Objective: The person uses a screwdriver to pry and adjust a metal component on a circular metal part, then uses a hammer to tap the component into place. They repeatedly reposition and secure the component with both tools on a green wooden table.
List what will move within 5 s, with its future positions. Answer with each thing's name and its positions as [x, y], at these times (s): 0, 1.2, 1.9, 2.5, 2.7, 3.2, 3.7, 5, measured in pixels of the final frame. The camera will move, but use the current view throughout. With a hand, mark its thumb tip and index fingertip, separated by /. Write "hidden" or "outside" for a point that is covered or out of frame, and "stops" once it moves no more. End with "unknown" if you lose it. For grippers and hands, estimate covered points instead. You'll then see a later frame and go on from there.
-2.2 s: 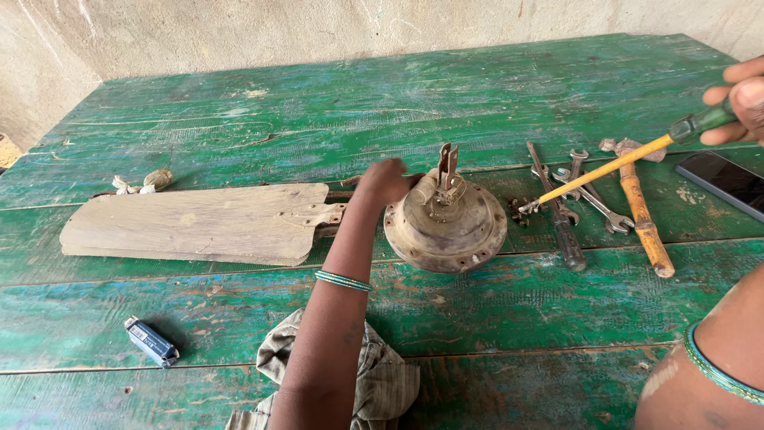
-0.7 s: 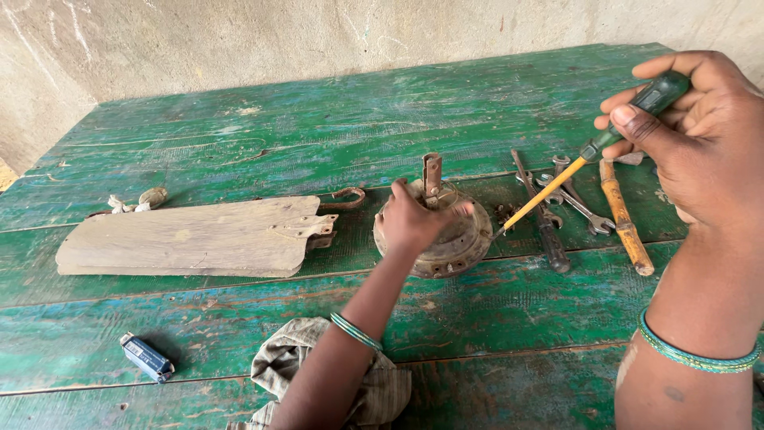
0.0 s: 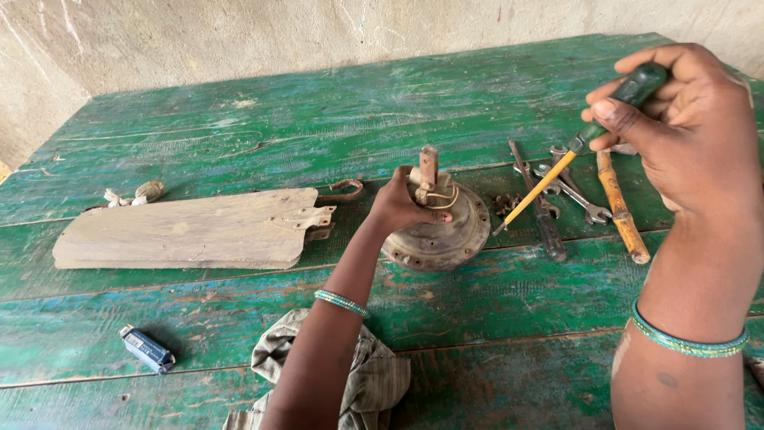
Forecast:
green-handled screwdriver with yellow shaft: [581, 145] [554, 158] [547, 149] [547, 147] [548, 143] [553, 142] [552, 141] [530, 144]
left hand: [446, 222]/[409, 167] [443, 237]/[412, 181] [446, 242]/[400, 179] [448, 242]/[403, 181] [447, 242]/[402, 179] [450, 243]/[402, 178] [448, 243]/[403, 181] [454, 243]/[406, 173]
right hand: [604, 103]/[621, 67] [549, 153]/[552, 149] [538, 146]/[541, 146] [536, 142]/[543, 146] [536, 136]/[544, 140] [540, 135]/[552, 140] [538, 132]/[552, 136] [522, 130]/[542, 126]

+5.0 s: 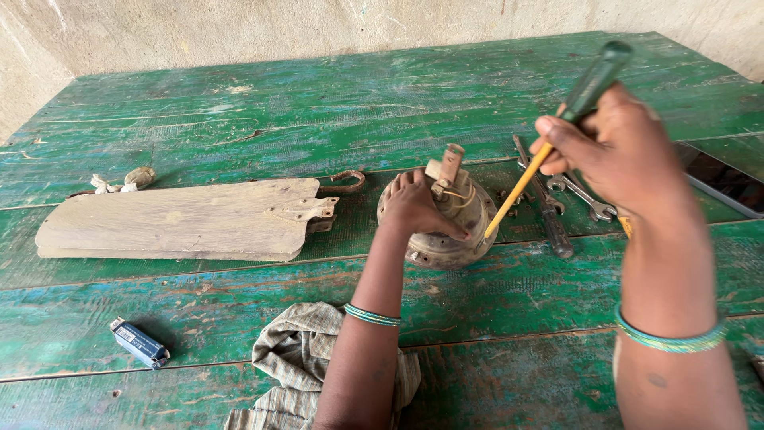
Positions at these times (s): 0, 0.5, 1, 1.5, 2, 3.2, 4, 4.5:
green-handled screwdriver with yellow shaft: [554, 140] [547, 133] [515, 150] [543, 139] [510, 137] [509, 136] [512, 143] [512, 153]
left hand: [462, 240]/[413, 167] [470, 234]/[415, 176] [472, 236]/[420, 165] [474, 231]/[415, 173] [472, 231]/[418, 173] [476, 255]/[454, 238] [465, 255]/[460, 243] [460, 259]/[461, 247]
right hand: [547, 125]/[567, 121] [592, 66]/[587, 53] [535, 74]/[533, 110] [560, 52]/[564, 69] [499, 72]/[494, 79] [505, 110]/[512, 84] [491, 113]/[530, 81] [530, 118]/[509, 58]

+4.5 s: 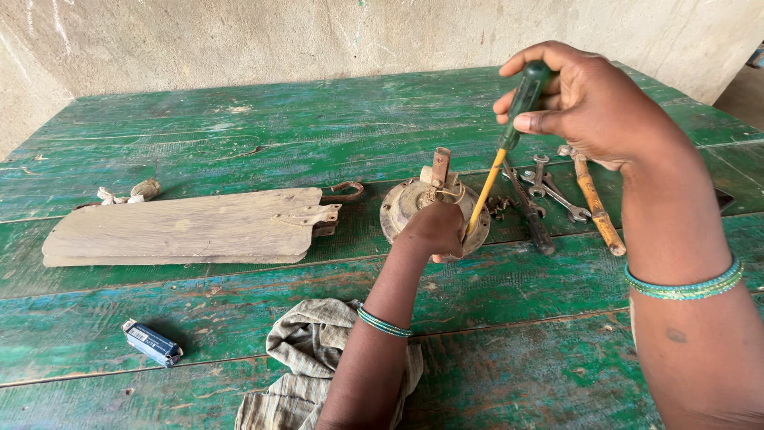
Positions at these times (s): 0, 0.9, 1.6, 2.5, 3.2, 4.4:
green-handled screwdriver with yellow shaft: [504, 150] [511, 153] [519, 147] [553, 125] [527, 159] [536, 179]
left hand: [455, 255]/[456, 244] [457, 253]/[456, 243] [458, 257]/[462, 234] [466, 244]/[461, 239] [460, 244]/[464, 240] [473, 209]/[466, 222]
right hand: [518, 121]/[500, 72] [533, 122]/[522, 102] [522, 104]/[541, 66] [557, 104]/[558, 77] [538, 170]/[523, 158] [549, 229]/[542, 210]

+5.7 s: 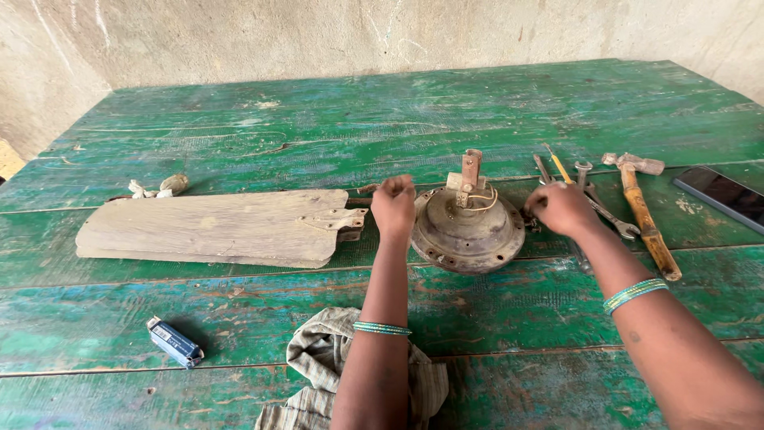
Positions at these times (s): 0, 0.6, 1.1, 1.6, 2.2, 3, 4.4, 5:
green-handled screwdriver with yellow shaft: [565, 176] [565, 176] [565, 176] [565, 176] [565, 176] [565, 176] [669, 109] [536, 157]
dark rusty screwdriver: [547, 178] [547, 178] [547, 178] [547, 178] [547, 178] [572, 205] [591, 217] [591, 217]
left hand: [408, 183]/[407, 180] [413, 216]/[409, 224] [412, 209]/[406, 208] [417, 184]/[417, 198] [477, 189]/[459, 172] stops
right hand: [531, 207]/[527, 203] [465, 177]/[467, 167] [458, 167]/[468, 158] [461, 167]/[462, 156] [568, 160]/[563, 154] [578, 220]/[593, 217] [695, 54]/[706, 44] [529, 140]/[534, 137]

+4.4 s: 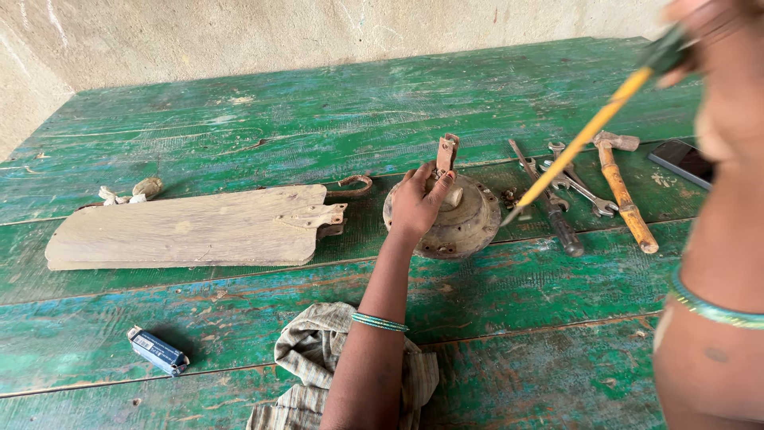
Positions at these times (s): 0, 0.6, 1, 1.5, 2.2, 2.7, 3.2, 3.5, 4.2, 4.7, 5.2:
green-handled screwdriver with yellow shaft: [630, 86] [504, 143] [520, 120] [543, 120] [549, 121] [547, 120] [544, 120] [543, 120] [532, 124] [509, 143] [520, 132]
left hand: [452, 175]/[437, 161] [452, 175]/[436, 161] [457, 181]/[436, 160] [472, 225]/[436, 156] [453, 229]/[433, 149] [455, 228]/[434, 150] [456, 229]/[434, 150] [456, 228]/[435, 151] [458, 233]/[441, 151] [477, 217]/[481, 200] [486, 231]/[474, 229]
right hand: [655, 27]/[665, 16] [496, 125]/[501, 122] [491, 157]/[493, 156] [514, 157]/[518, 152] [512, 164]/[519, 160] [513, 159]/[522, 157] [510, 162]/[522, 159] [509, 162]/[520, 162] [505, 167]/[510, 161] [491, 177]/[494, 167] [553, 85]/[538, 82]

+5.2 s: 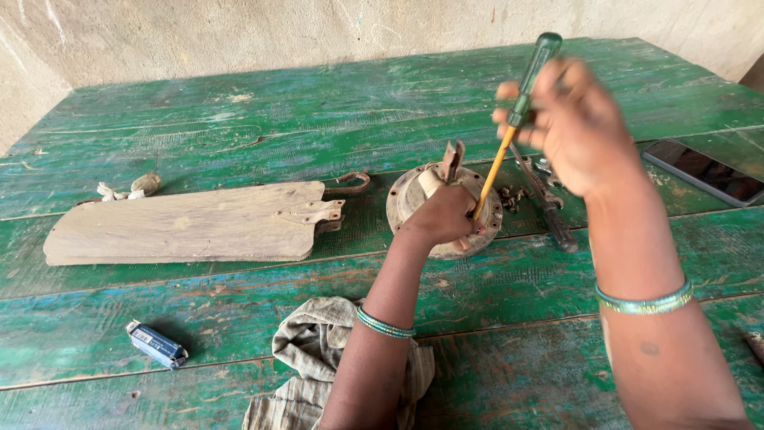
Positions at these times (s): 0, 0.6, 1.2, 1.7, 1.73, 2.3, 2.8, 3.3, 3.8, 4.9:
green-handled screwdriver with yellow shaft: [512, 131] [520, 138] [521, 143] [549, 141] [548, 141] [507, 138] [553, 131] [545, 132] [528, 129] [523, 133]
left hand: [480, 228]/[469, 226] [422, 182]/[390, 183] [424, 179]/[396, 197] [426, 176]/[397, 197] [426, 176]/[398, 197] [427, 174]/[399, 193] [424, 172]/[399, 192] [430, 171]/[404, 193] stops
right hand: [543, 86]/[530, 84] [577, 34]/[557, 50] [581, 48]/[562, 74] [627, 36]/[600, 56] [624, 33]/[598, 57] [547, 33]/[550, 85] [617, 25]/[599, 43] [622, 29]/[582, 65] [580, 24]/[566, 61] [569, 22]/[556, 68]

